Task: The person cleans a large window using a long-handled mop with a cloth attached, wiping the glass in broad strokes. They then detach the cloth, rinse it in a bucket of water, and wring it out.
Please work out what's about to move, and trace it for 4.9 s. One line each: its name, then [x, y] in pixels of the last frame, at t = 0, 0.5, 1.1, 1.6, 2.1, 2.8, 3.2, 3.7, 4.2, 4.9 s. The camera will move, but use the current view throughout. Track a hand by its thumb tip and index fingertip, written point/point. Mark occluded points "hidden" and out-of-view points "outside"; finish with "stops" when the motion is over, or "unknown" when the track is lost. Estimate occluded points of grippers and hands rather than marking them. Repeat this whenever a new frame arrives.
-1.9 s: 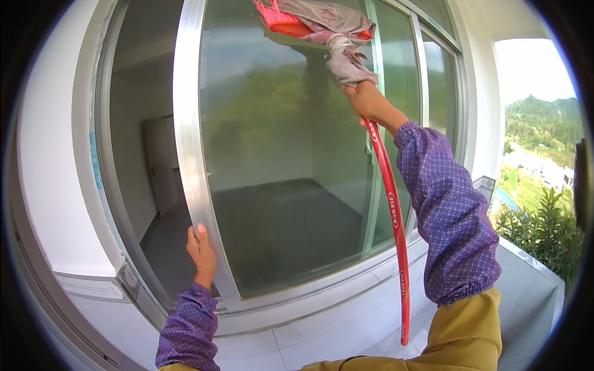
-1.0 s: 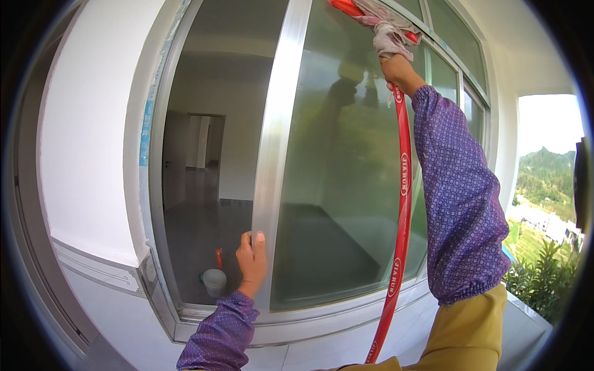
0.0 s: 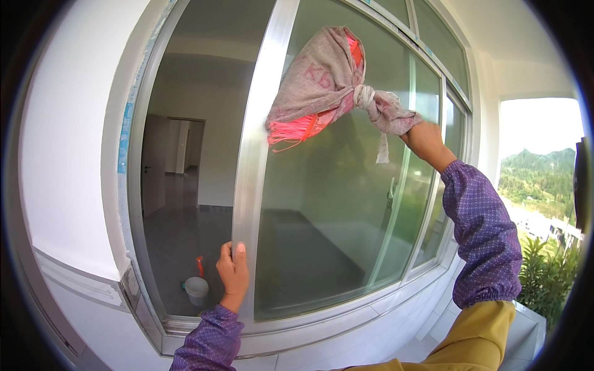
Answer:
red broom wrapped in cloth: [364, 96] [359, 35] [416, 70] [458, 133] [439, 254] [342, 340] [384, 253] [371, 323] [346, 189] [294, 326]
left hand: [242, 245]/[238, 247] [234, 247]/[233, 250] [218, 248]/[221, 253] [172, 255]/[164, 249] [211, 244]/[210, 241] [210, 239]/[203, 240] [215, 241]/[205, 240] [223, 241]/[214, 240] [216, 240]/[218, 249] [205, 238]/[215, 246]
right hand: [397, 130]/[405, 125] [353, 65]/[352, 73] [414, 86]/[414, 92] [460, 151]/[462, 160] [449, 275]/[451, 279] [371, 366]/[374, 365] [386, 296]/[386, 298] [386, 356]/[383, 353] [355, 242]/[358, 239] [342, 342]/[344, 340]

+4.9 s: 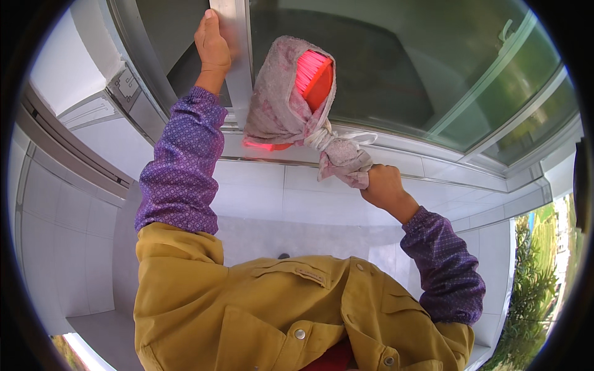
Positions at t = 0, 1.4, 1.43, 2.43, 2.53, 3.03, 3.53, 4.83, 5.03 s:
red broom wrapped in cloth: [320, 136] [285, 173] [288, 178] [304, 170] [329, 173] [332, 203] [421, 180] [430, 188] [422, 192]
left hand: [207, 11]/[225, 20] [189, 9]/[209, 11] [189, 10]/[210, 12] [192, 8]/[211, 12] [191, 9]/[209, 13] [192, 9]/[209, 13] [182, 14]/[194, 16] [174, 20]/[180, 22] [174, 24]/[187, 24]
right hand: [366, 183]/[369, 181] [330, 217]/[326, 206] [331, 219]/[325, 208] [327, 214]/[325, 211] [346, 214]/[343, 214] [357, 246]/[360, 239] [421, 223]/[418, 221] [424, 222]/[422, 224] [429, 235]/[431, 232]

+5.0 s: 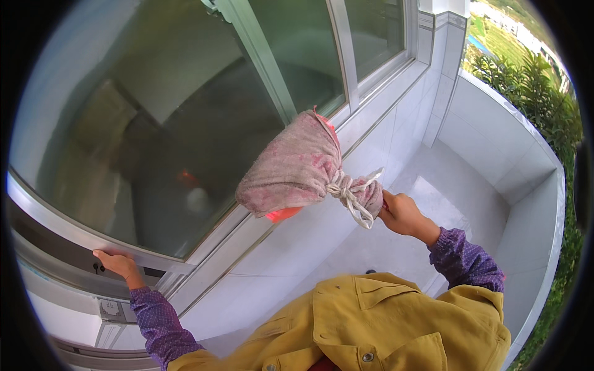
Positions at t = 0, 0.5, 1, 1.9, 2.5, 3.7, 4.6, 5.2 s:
red broom wrapped in cloth: [339, 184] [224, 60] [340, 188] [326, 138] [351, 145] [388, 184] [387, 186] [393, 202]
aluminium-framed sliding window pane: [172, 111] [172, 111] [160, 113] [176, 85] [169, 82] [135, 138] [245, 257] [245, 257]
left hand: [95, 250]/[102, 238] [97, 247]/[108, 238] [104, 232]/[105, 230] [93, 249]/[75, 251] [88, 250]/[71, 249] [274, 134]/[280, 116] [350, 237]/[353, 228] [362, 209]/[346, 197]
right hand: [380, 208]/[382, 202] [278, 110]/[290, 97] [374, 216]/[382, 207] [355, 174]/[362, 170] [386, 184]/[387, 182] [394, 219]/[395, 216] [405, 210]/[407, 204] [407, 222]/[406, 219]

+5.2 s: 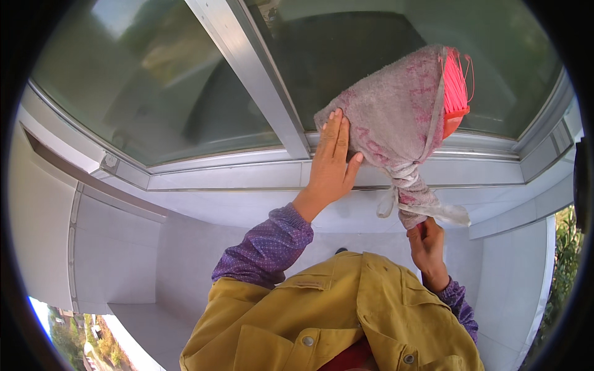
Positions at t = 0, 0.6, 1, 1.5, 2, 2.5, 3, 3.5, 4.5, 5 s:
red broom wrapped in cloth: [404, 174] [396, 174] [399, 177] [399, 120] [423, 135] [440, 189] [507, 119] [473, 202] [516, 178] hidden
left hand: [358, 153]/[344, 119] [342, 141]/[322, 107] [364, 162]/[349, 133] [359, 95]/[331, 60] [392, 101]/[370, 61] [431, 161]/[434, 133] [505, 89]/[512, 64] [459, 184]/[464, 152] [500, 154]/[519, 138] unknown
right hand: [407, 222]/[408, 220] [398, 215]/[397, 223] [407, 217]/[406, 222] [406, 172]/[403, 176] [432, 185]/[422, 189] [438, 222]/[432, 231] [499, 159]/[488, 177] [475, 234]/[471, 248] [510, 216]/[510, 227] [522, 201]/[509, 204]

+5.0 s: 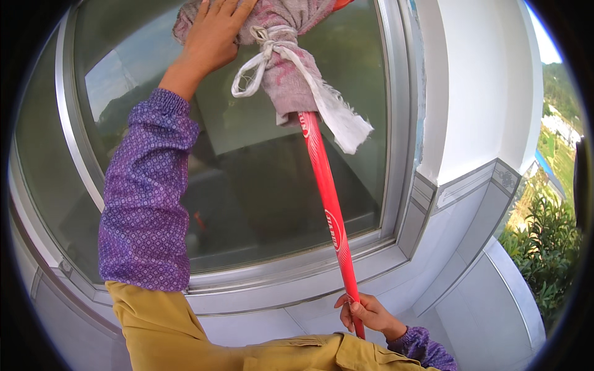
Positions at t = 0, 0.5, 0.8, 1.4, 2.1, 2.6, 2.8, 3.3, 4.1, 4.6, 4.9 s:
red broom wrapped in cloth: [278, 42] [365, 229] [370, 272] [133, 44] [296, 228] [178, 80] [173, 79] [162, 71] [178, 107] [175, 114] [184, 131]
left hand: [238, 41]/outside [337, 215]/[352, 186] [346, 260]/[359, 240] [137, 54]/[122, 27] [262, 235]/[254, 209] [172, 85]/[159, 54] [167, 86]/[153, 56] [162, 66]/[157, 39] [166, 99]/[155, 77] [165, 102]/[151, 82] [163, 102]/[152, 83]
right hand: [354, 301]/[345, 306] [367, 343]/[367, 352] [375, 341]/[377, 346] [325, 242]/[329, 255] [361, 335]/[362, 345] [342, 306]/[347, 323] [329, 311]/[332, 330] [306, 319]/[306, 335] [317, 340]/[318, 353] [317, 340]/[320, 350] [320, 345]/[323, 351]

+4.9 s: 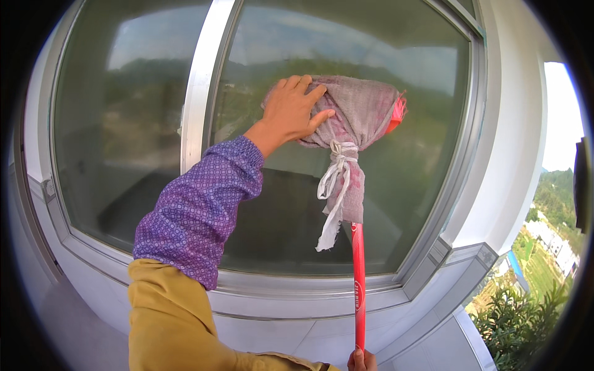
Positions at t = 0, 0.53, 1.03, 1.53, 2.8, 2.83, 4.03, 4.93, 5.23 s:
red broom wrapped in cloth: [344, 151] [345, 162] [341, 170] [309, 53] [291, 183] [293, 172] [278, 84] [286, 143] [277, 111]
left hand: [330, 114]/[322, 89] [327, 128]/[319, 99] [325, 132]/[315, 102] [289, 31]/[279, 11] [267, 157]/[261, 126] [270, 142]/[264, 112] [247, 65]/[236, 38] [249, 118]/[235, 86] [244, 94]/[234, 61]
right hand: [359, 351]/[352, 360] [357, 352]/[351, 362] [353, 354]/[347, 364] [354, 289]/[346, 310] [322, 344]/[318, 354] [322, 344]/[317, 353] [339, 337]/[344, 347] [351, 357]/[351, 359] [343, 346]/[347, 354]

